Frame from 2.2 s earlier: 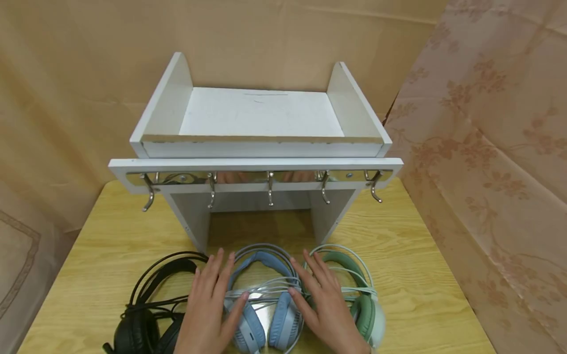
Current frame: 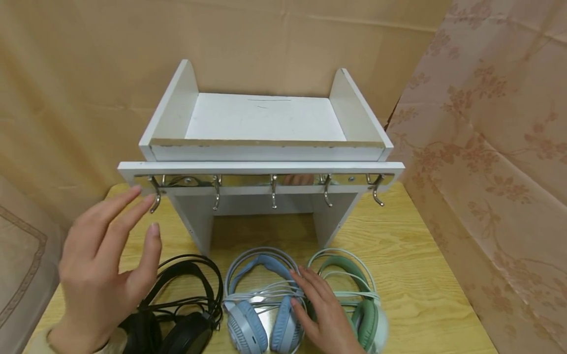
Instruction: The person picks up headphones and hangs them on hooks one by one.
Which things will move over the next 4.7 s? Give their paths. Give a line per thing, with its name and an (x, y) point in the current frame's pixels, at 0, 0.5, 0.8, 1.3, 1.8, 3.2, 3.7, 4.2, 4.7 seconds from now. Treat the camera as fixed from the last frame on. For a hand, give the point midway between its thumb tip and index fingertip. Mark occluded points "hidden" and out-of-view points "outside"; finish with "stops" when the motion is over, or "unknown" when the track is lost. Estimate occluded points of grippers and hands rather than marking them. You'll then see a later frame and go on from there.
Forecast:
right hand: (292, 287) (292, 288) (292, 289) (293, 289) (291, 291) (228, 321) (210, 320) (189, 334) (178, 336)

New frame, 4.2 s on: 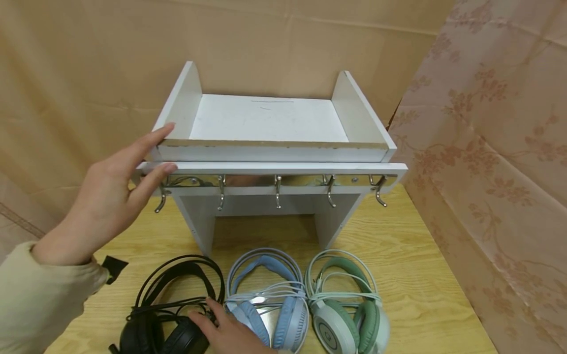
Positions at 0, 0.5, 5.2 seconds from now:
black headphones: (172, 313) (172, 313) (157, 309)
right hand: (192, 334) (180, 337) (182, 349)

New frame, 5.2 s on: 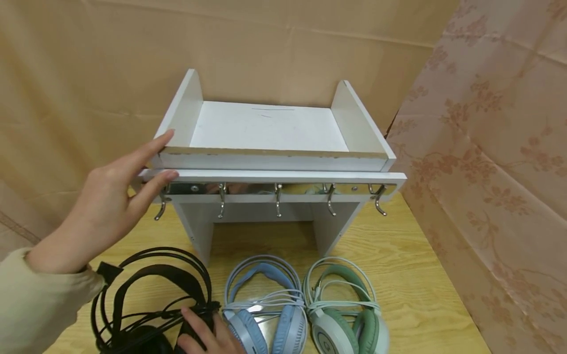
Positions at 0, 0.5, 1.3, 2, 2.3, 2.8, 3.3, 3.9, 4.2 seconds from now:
black headphones: (154, 318) (153, 311) (165, 299) (169, 289) (165, 293) (166, 289) (170, 282) (174, 273) (181, 267)
right hand: outside outside (191, 331) (192, 325) (193, 322) (197, 315) (208, 304) (213, 296) (217, 293)

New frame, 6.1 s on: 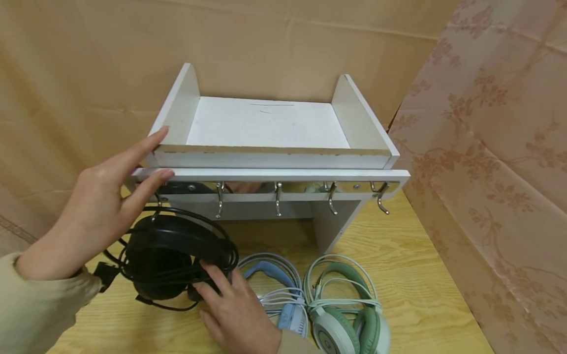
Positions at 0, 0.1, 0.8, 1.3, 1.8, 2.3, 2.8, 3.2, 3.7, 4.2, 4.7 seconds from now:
right hand: (195, 297) (197, 295) (201, 301) (213, 307) (221, 315) (241, 309) (257, 308) (263, 308) (267, 308) (274, 303) (276, 302)

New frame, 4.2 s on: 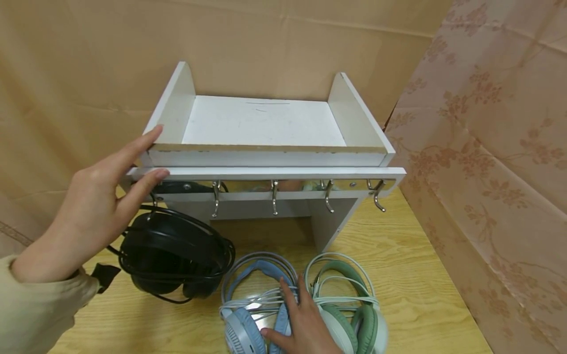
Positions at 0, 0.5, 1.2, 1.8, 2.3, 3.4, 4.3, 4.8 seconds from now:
light blue headphones: (260, 305) (260, 305) (252, 304) (250, 305) (251, 305) (253, 303) (259, 298) (266, 292)
right hand: (272, 302) (274, 300) (270, 296) (275, 296) (275, 300) (275, 301) (283, 297) (289, 295)

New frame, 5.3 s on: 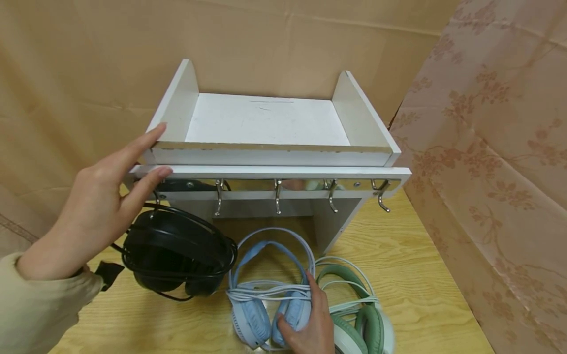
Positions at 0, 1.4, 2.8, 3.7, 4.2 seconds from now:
light blue headphones: (272, 290) (286, 277) (291, 280) (290, 277) (288, 273)
right hand: (294, 293) (310, 290) (317, 291) (318, 287) (316, 282)

